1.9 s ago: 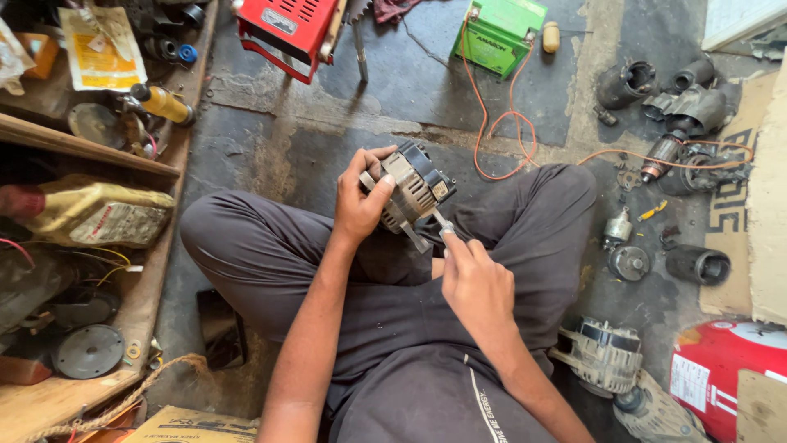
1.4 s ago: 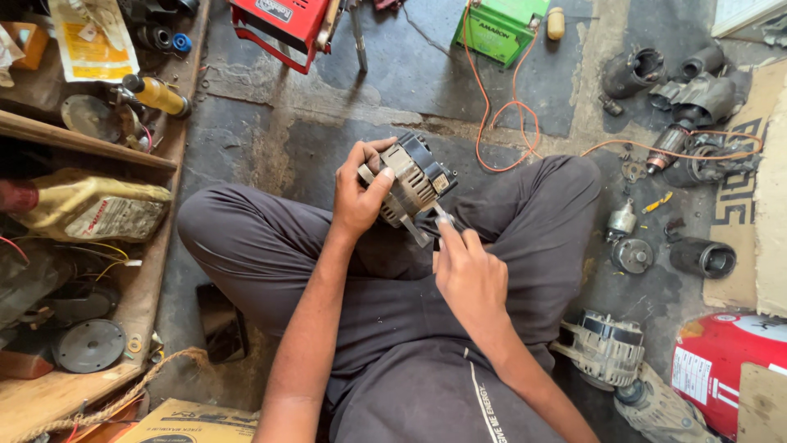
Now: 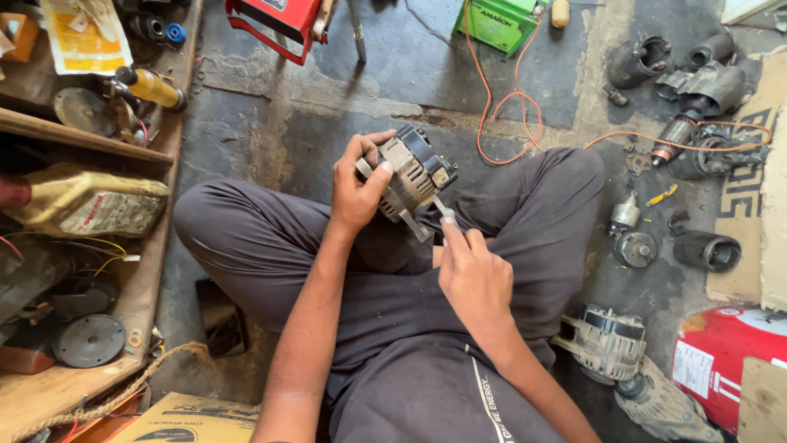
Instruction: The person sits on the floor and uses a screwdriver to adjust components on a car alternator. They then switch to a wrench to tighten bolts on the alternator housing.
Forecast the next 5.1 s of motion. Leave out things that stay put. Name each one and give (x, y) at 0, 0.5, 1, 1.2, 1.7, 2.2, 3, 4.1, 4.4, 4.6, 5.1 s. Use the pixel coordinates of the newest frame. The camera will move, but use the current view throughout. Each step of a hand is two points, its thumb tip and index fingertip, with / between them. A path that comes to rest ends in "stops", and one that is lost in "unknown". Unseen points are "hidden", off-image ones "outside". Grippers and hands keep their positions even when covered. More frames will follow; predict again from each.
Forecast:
blue-handled metal file: (449, 220) (445, 214) (447, 217) (440, 205) (443, 217) (440, 213) (442, 212) (448, 217) (449, 220) (438, 203) (446, 216)
right hand: (447, 245)/(446, 221) (445, 238)/(443, 217) (444, 236)/(443, 215) (440, 232)/(438, 209) (441, 234)/(439, 213) (439, 235)/(438, 214) (442, 235)/(441, 214) (447, 234)/(445, 214) (449, 234)/(446, 213) (441, 227)/(440, 207) (443, 228)/(439, 209)

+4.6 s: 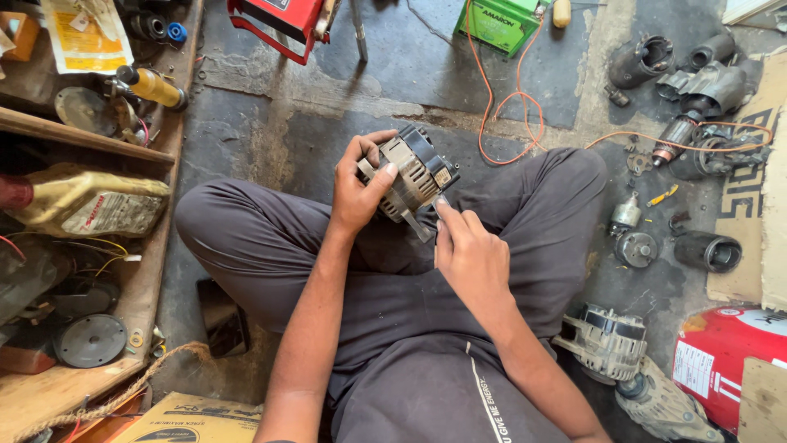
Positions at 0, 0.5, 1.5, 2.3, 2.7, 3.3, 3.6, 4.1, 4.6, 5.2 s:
blue-handled metal file: (440, 203) (448, 216) (459, 241) (431, 245) (432, 240) (427, 233) (424, 228) (414, 238) (411, 235) (413, 229)
left hand: (391, 167)/(374, 164) (392, 167)/(375, 162) (381, 160)/(380, 162) (378, 152)/(381, 150) (376, 150)/(380, 149) (355, 148)/(367, 142) (355, 142)/(366, 147) (355, 132)/(375, 143) (369, 136)/(381, 143) (369, 132)/(373, 146)
right hand: (443, 227)/(442, 207) (444, 229)/(441, 209) (452, 246)/(450, 223) (429, 251)/(432, 230) (428, 247)/(431, 224) (428, 250)/(431, 225) (424, 249)/(428, 223) (422, 260)/(423, 233) (415, 261)/(415, 235) (413, 256)/(413, 226)

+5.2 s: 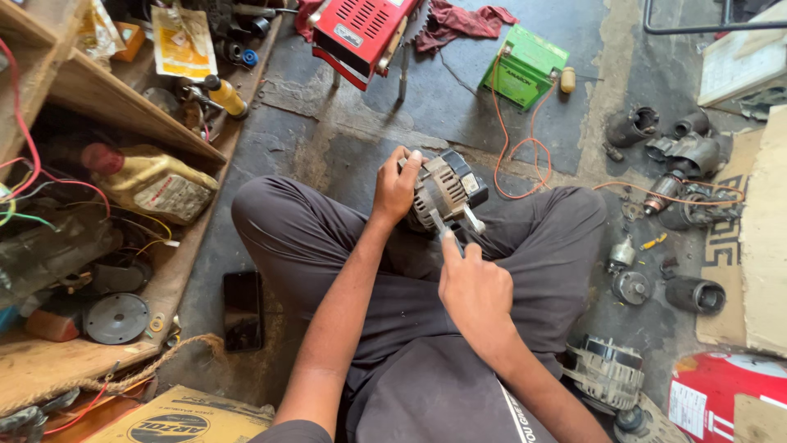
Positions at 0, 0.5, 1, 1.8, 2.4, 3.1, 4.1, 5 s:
blue-handled metal file: (449, 237) (448, 236) (449, 242) (450, 238) (444, 231) (440, 219) (438, 216) (439, 208)
right hand: (447, 263)/(449, 235) (449, 261)/(448, 234) (448, 261)/(449, 237) (445, 258)/(445, 231) (444, 256)/(443, 228) (442, 246)/(440, 222) (440, 247)/(439, 221) (442, 240)/(440, 215)

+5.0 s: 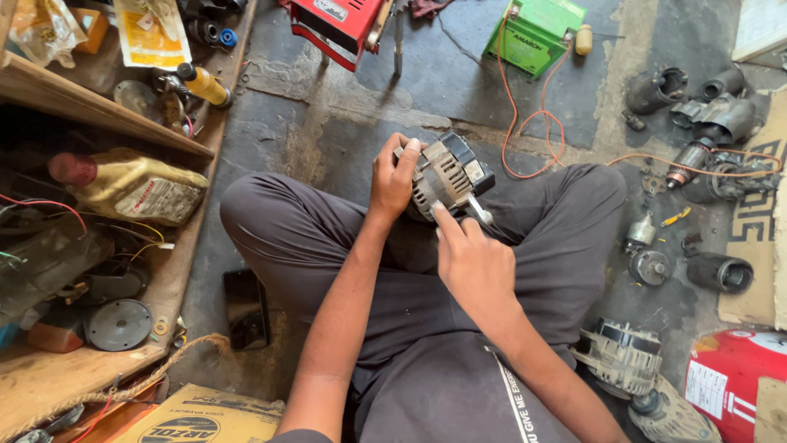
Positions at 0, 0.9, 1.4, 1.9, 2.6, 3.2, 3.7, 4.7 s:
blue-handled metal file: (438, 202) (458, 239) (457, 243) (464, 247) (473, 253) (464, 258) (465, 253) (469, 250)
right hand: (442, 237)/(439, 209) (459, 258)/(457, 230) (458, 264)/(455, 237) (566, 312)/(540, 265) (468, 253)/(472, 240) (453, 252)/(463, 247) (455, 250)/(467, 254) (459, 247)/(471, 250)

